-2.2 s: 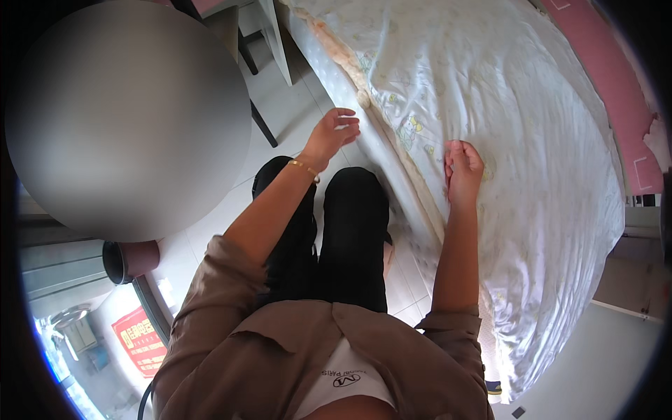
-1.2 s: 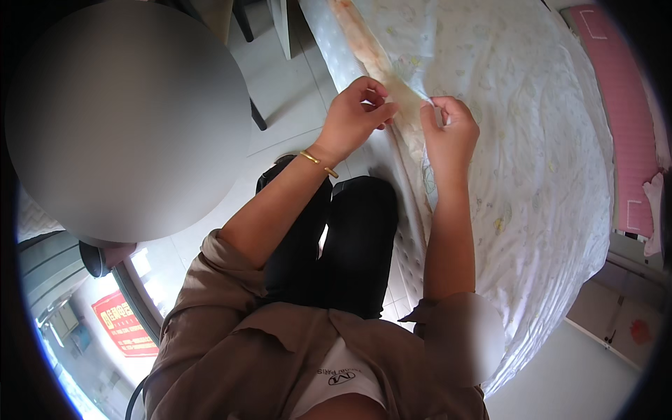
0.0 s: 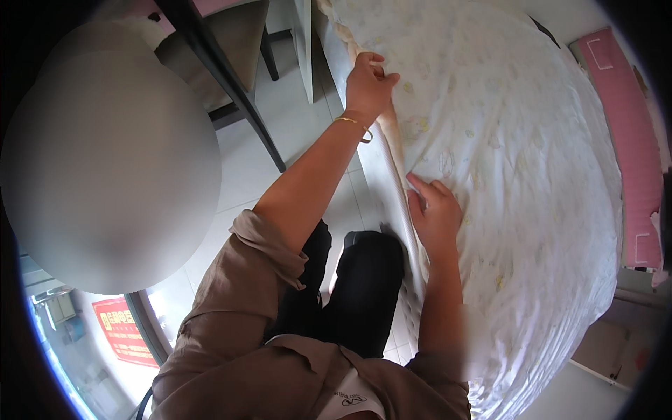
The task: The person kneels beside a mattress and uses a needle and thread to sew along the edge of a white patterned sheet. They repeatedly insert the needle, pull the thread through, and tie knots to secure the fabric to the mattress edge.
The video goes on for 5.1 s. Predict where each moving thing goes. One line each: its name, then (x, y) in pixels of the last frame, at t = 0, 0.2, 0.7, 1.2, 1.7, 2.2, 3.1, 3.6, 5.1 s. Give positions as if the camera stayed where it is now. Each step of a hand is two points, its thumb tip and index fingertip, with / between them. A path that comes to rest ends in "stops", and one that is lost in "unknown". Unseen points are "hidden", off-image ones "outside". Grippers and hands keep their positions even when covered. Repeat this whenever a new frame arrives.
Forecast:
white patterned sheet: (499, 178) (495, 180) (502, 196) (496, 220) (512, 252) (503, 250) stops
sewing needle with thread: hidden hidden hidden (403, 170) (418, 195) (433, 221) (427, 213) (425, 211) hidden
left hand: (394, 74)/(379, 62) (373, 55)/(372, 51) (372, 57)/(370, 56) (403, 147)/(389, 138) (431, 191)/(427, 190) (429, 193)/(427, 184) (427, 201)/(425, 188) (422, 202)/(418, 192) (428, 201)/(421, 195)
right hand: (412, 194)/(410, 177) (410, 193)/(412, 174) (414, 189)/(410, 177) (414, 186)/(410, 174) (476, 213)/(467, 211) (443, 231)/(440, 226) (436, 224)/(437, 221) (430, 221)/(433, 216) (439, 232)/(449, 226)

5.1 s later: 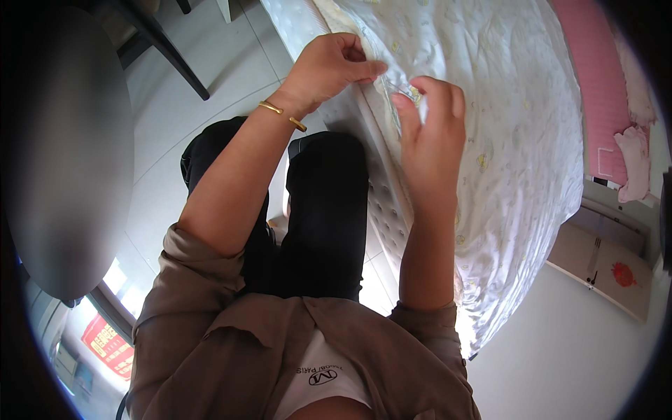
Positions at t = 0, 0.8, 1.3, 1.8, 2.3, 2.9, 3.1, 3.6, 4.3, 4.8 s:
white patterned sheet: (483, 126) (480, 113) (476, 114) (472, 105) (472, 109) (475, 110) (474, 109) (472, 113) (490, 120) (496, 88)
sewing needle with thread: hidden (385, 77) (393, 92) (402, 110) hidden hidden hidden hidden (396, 84) hidden
small white wad: (422, 108) (400, 95) (413, 93) (424, 102) (409, 95) (397, 102) (394, 103) (393, 99) (409, 103) (421, 94)
left hand: (383, 69)/(373, 66) (377, 72)/(364, 65) (384, 74)/(367, 66) (387, 74)/(368, 67) (384, 75)/(362, 67) (382, 77)/(361, 72) (384, 79)/(364, 75) (386, 80)/(365, 77) (393, 51)/(381, 59) (384, 48)/(384, 56)
right hand: (408, 95)/(419, 87) (392, 84)/(397, 84) (434, 74)/(404, 86) (447, 89)/(423, 87) (397, 82)/(402, 81) (390, 88)/(395, 88) (388, 89)/(393, 88) (385, 90)/(391, 87) (400, 93)/(401, 91) (411, 83)/(411, 65)

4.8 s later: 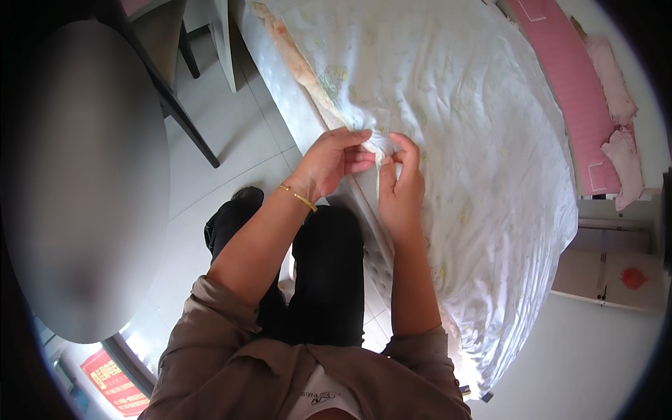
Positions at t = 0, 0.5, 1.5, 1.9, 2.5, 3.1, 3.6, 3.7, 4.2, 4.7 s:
white patterned sheet: (462, 152) (465, 152) (468, 181) (463, 178) (467, 163) (463, 160) (479, 163) (457, 162) (461, 169) (456, 170)
sewing needle with thread: hidden hidden (394, 167) (387, 158) (376, 143) (357, 131) (364, 136) (366, 137) (373, 143) (367, 137)
small white wad: (398, 170) (403, 176) (412, 188) (407, 174) (400, 152) (383, 137) (415, 92) (454, 138) (403, 162) (391, 156)
left hand: (365, 132)/(366, 137) (368, 140)/(371, 143) (365, 143)/(367, 145) (372, 148)/(374, 148) (373, 143)/(373, 144) (367, 142)/(367, 139) (363, 140)/(363, 140) (362, 131)/(363, 134) (357, 120)/(353, 128) (352, 120)/(351, 124)
right hand: (389, 161)/(389, 145) (395, 157)/(388, 142) (428, 173)/(418, 163) (404, 147)/(393, 140) (387, 144)/(387, 140) (370, 133)/(369, 134) (412, 57)/(409, 54) (455, 90)/(448, 86) (389, 149)/(384, 141) (377, 143)/(379, 142)

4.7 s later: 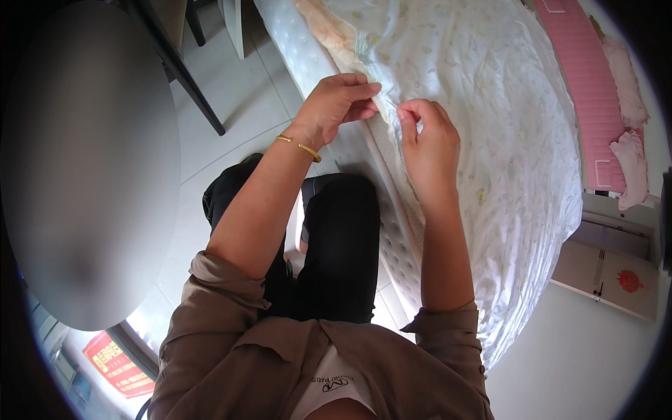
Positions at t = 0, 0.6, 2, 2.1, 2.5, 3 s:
left hand: (380, 86)/(377, 91) (377, 88)/(372, 86) (383, 66)/(379, 81) (380, 61)/(379, 76) (376, 72)/(374, 74) (374, 72)/(372, 74)
right hand: (405, 112)/(407, 111) (395, 110)/(399, 112) (389, 110)/(390, 109) (388, 109)/(390, 108) (389, 109)/(392, 107) (392, 101)/(392, 101)

